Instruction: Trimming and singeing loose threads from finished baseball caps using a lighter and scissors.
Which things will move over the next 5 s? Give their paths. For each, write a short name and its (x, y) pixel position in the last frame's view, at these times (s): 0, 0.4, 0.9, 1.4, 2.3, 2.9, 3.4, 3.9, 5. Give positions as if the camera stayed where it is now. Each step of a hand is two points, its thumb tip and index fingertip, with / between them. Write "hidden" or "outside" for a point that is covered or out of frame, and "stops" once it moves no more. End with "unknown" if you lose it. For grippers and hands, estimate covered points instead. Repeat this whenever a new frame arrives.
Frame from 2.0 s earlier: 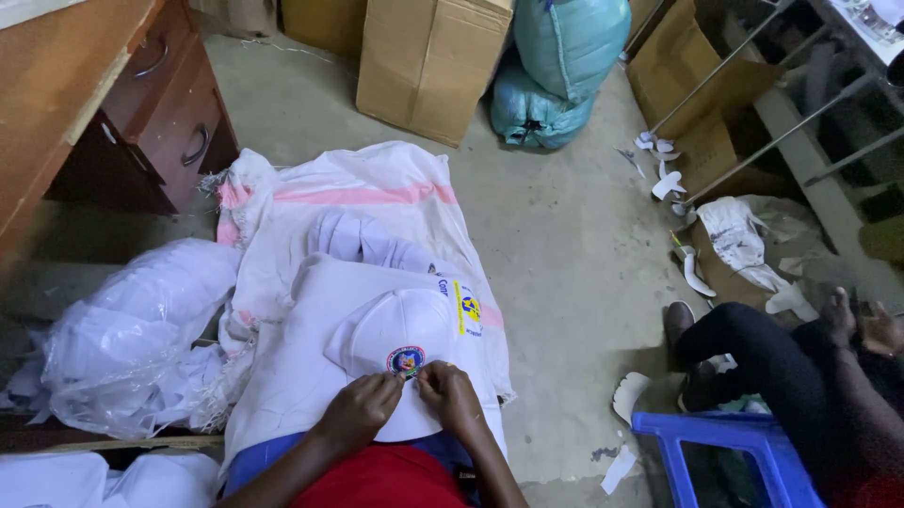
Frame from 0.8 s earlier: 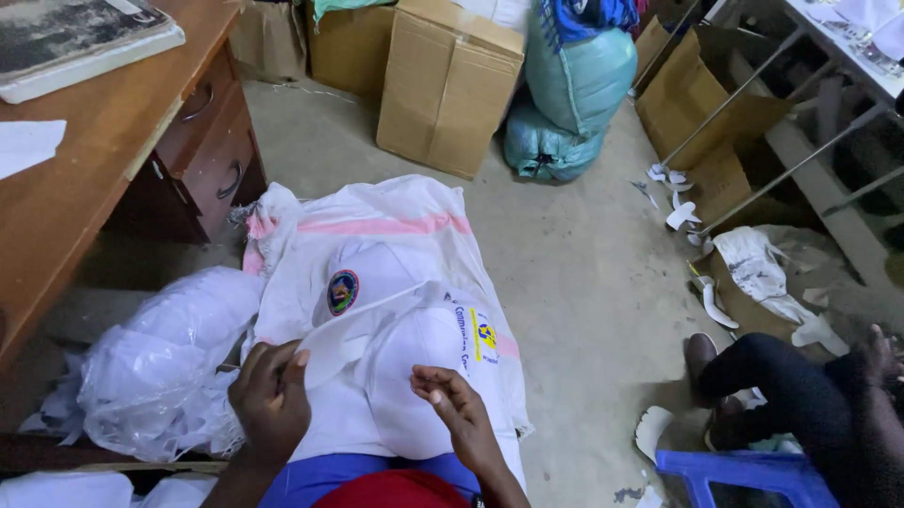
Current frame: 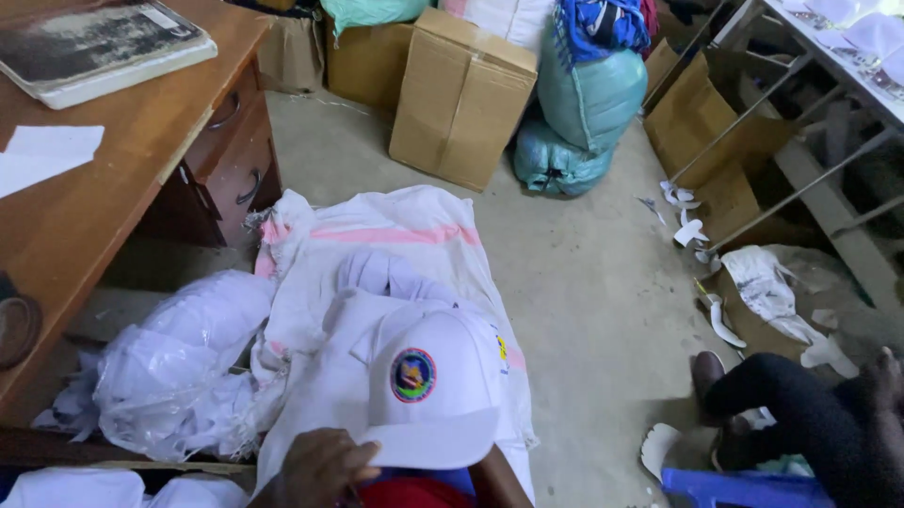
white baseball cap with round logo: (431, 387) (446, 420) (411, 435) (409, 423) (414, 404) (429, 394) (425, 399) (425, 407) (419, 419)
purple thread snips with black blades: hidden hidden (321, 409) (306, 375) (314, 375) (398, 457) (378, 455) (396, 433) (382, 432)
left hand: (372, 469)/(368, 449) (411, 495)/(407, 482) (356, 409)/(358, 417) (337, 376)/(344, 384) (334, 373)/(342, 381) (390, 441)/(401, 432) (390, 440)/(392, 441) (405, 439)/(418, 415) (382, 447)/(395, 395)
right hand: (401, 438)/(427, 380) (430, 479)/(443, 428) (453, 439)/(457, 395) (461, 434)/(462, 382) (445, 430)/(455, 387) (472, 406)/(453, 390) (459, 414)/(428, 397) (461, 418)/(444, 395) (466, 422)/(433, 404)

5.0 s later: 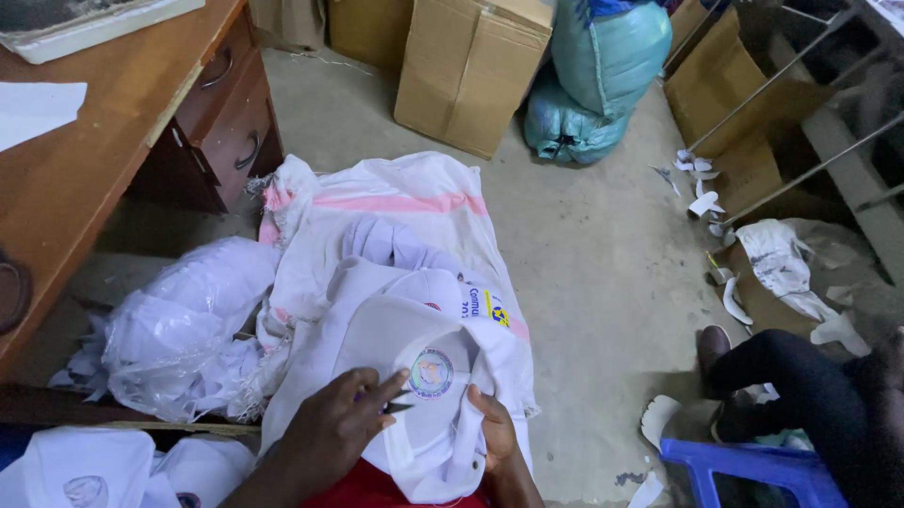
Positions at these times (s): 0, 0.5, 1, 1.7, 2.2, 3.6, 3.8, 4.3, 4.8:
purple thread snips with black blades: (386, 405) (384, 414) (386, 414) (385, 415) (380, 414) (394, 407) (394, 408) (399, 410) (405, 416)
left hand: (386, 419)/(398, 368) (379, 429)/(398, 401) (381, 429)/(399, 400) (382, 429)/(395, 402) (377, 427)/(396, 401) (387, 422)/(405, 398) (388, 422)/(405, 399) (398, 426)/(411, 396) (401, 433)/(415, 399)

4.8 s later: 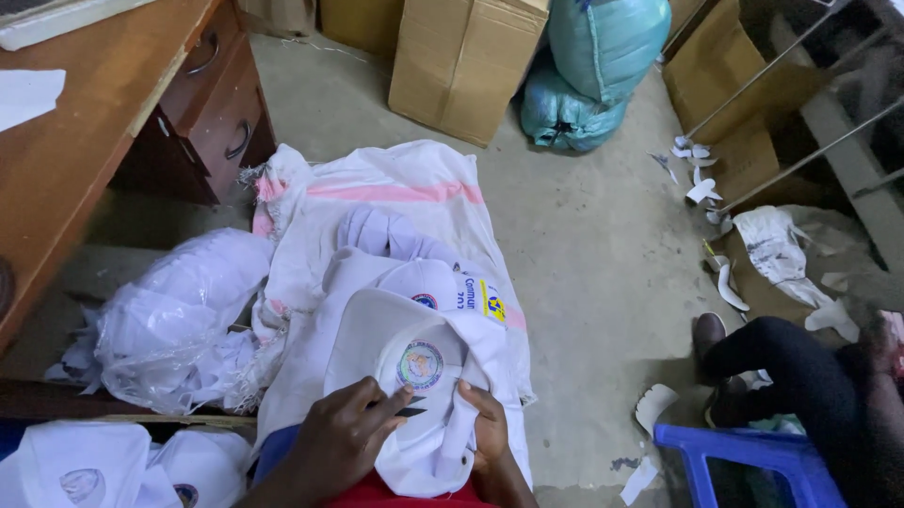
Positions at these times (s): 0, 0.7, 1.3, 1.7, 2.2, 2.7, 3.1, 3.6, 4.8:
right hand: (462, 389)/(437, 368) (462, 392)/(444, 384) (462, 394)/(442, 387) (462, 394)/(441, 386) (463, 393)/(441, 388) (466, 396)/(446, 390) (462, 400)/(440, 390) (462, 399)/(443, 377) (457, 406)/(436, 399)

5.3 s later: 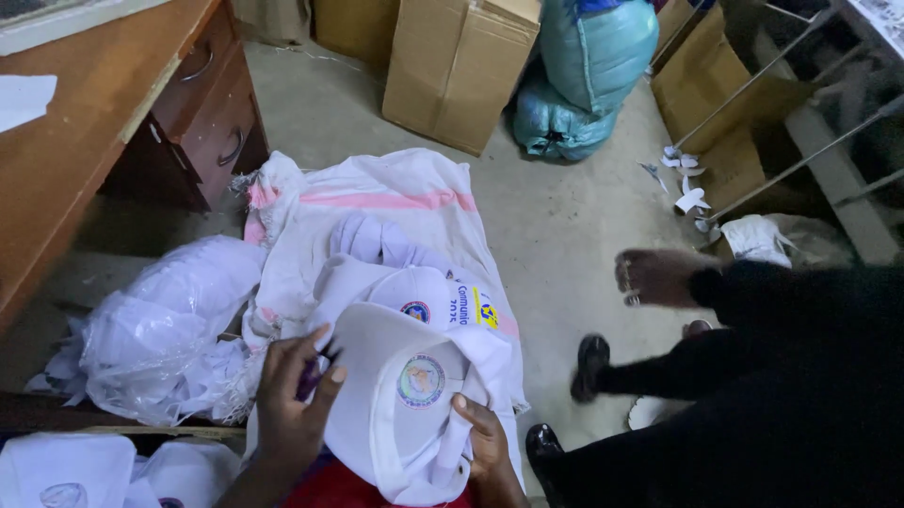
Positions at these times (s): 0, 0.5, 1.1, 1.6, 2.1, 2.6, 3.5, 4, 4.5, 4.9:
white baseball cap with round logo: (417, 395) (423, 353) (401, 357) (425, 369) (424, 372) (426, 366) (426, 371) (420, 364) (424, 362) (430, 367)
purple thread snips with black blades: (316, 368) (365, 402) (421, 442) (338, 385) (367, 394) (350, 408) (381, 414) (378, 413) (376, 421) (368, 386)
left hand: (349, 380)/(336, 338) (380, 424)/(384, 411) (426, 457)/(433, 409) (354, 381)/(358, 355) (368, 387)/(375, 371) (379, 401)/(377, 404) (388, 419)/(395, 409) (374, 413)/(397, 379) (388, 419)/(394, 414) (375, 402)/(379, 361)
right hand: (456, 407)/(435, 376) (422, 374)/(432, 348) (477, 401)/(426, 387) (495, 396)/(460, 360) (494, 399)/(462, 365) (496, 389)/(462, 356) (496, 399)/(463, 363) (492, 389)/(462, 356) (493, 389)/(459, 354) (507, 390)/(471, 354)

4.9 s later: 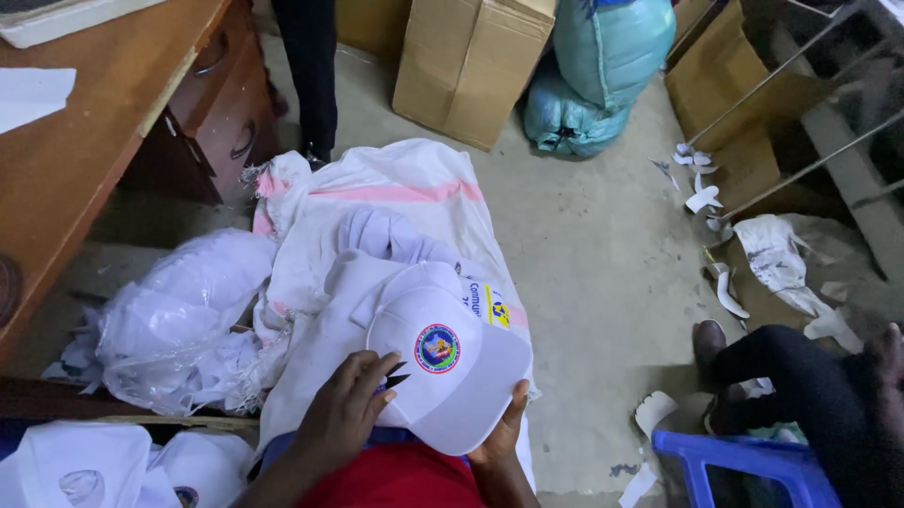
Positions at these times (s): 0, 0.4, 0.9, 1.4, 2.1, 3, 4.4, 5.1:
purple thread snips with black blades: (384, 381) (401, 393) (405, 394) (409, 391) (409, 386) (408, 392) stops
left hand: (391, 397)/(395, 356) (402, 406)/(409, 375) (405, 410)/(414, 378) (409, 409)/(417, 373) (412, 403)/(418, 371) (408, 408)/(417, 376) stops

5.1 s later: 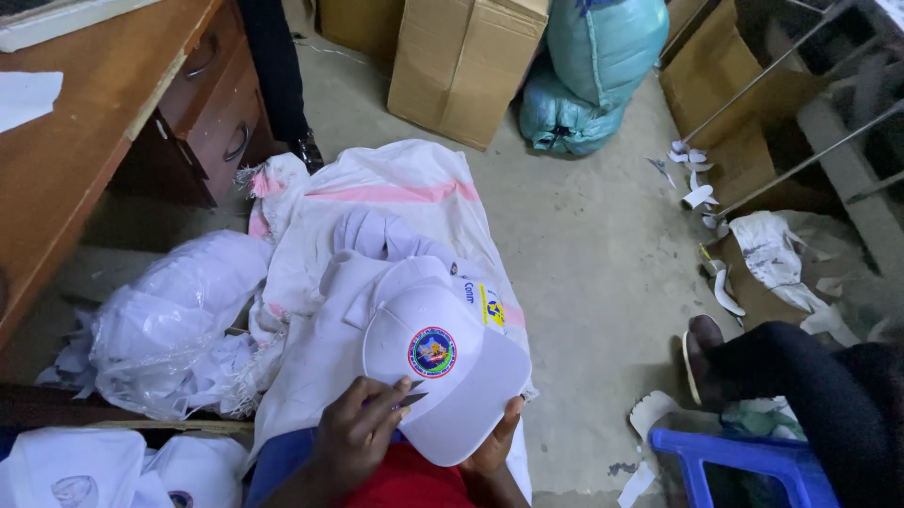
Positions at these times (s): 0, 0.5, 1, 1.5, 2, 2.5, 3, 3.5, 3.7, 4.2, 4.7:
right hand: (518, 404)/(490, 361) (513, 408)/(489, 363) (510, 413)/(487, 373) (512, 417)/(486, 377) (514, 413)/(491, 370) (514, 411)/(489, 366) (513, 412)/(488, 371) (511, 414)/(487, 371) (511, 413)/(488, 370) (508, 421)/(481, 379) (505, 423)/(476, 380)

